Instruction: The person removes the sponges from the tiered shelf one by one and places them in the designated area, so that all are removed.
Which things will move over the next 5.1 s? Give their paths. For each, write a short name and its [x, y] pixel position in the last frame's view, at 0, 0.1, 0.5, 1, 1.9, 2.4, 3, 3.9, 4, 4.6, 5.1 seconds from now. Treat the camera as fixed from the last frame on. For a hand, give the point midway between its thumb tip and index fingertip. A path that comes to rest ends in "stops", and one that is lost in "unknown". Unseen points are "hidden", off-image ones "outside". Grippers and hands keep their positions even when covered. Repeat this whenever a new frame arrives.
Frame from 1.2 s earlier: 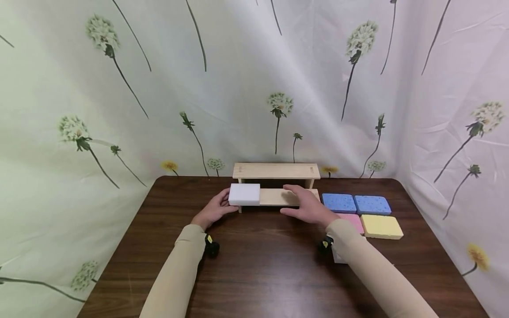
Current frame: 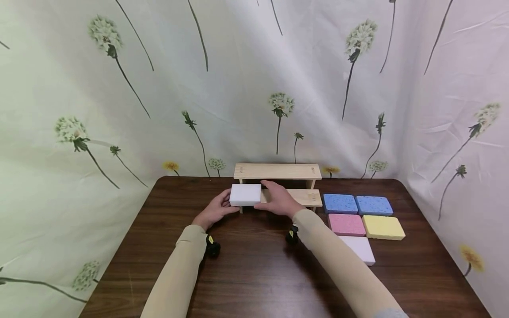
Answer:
white sponge: [246, 194] [246, 194] [246, 194] [246, 194] [251, 194] [256, 195] [263, 198] [281, 204] [283, 205] [297, 209] [308, 213]
right hand: [248, 193] [247, 193] [246, 193] [246, 193] [252, 192] [256, 193] [264, 195] [281, 202] [283, 203] [297, 208] [308, 212]

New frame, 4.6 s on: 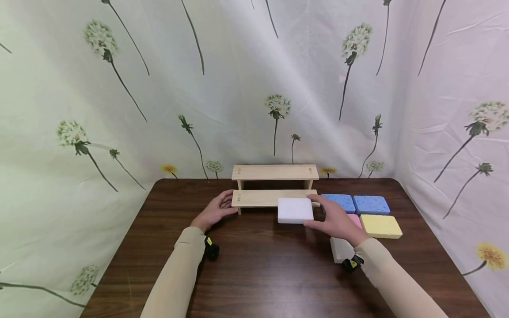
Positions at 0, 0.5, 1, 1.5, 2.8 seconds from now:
white sponge: [295, 210] [307, 214] [323, 219] [339, 224] [381, 236]
right hand: [296, 209] [307, 213] [323, 217] [338, 224] [381, 238]

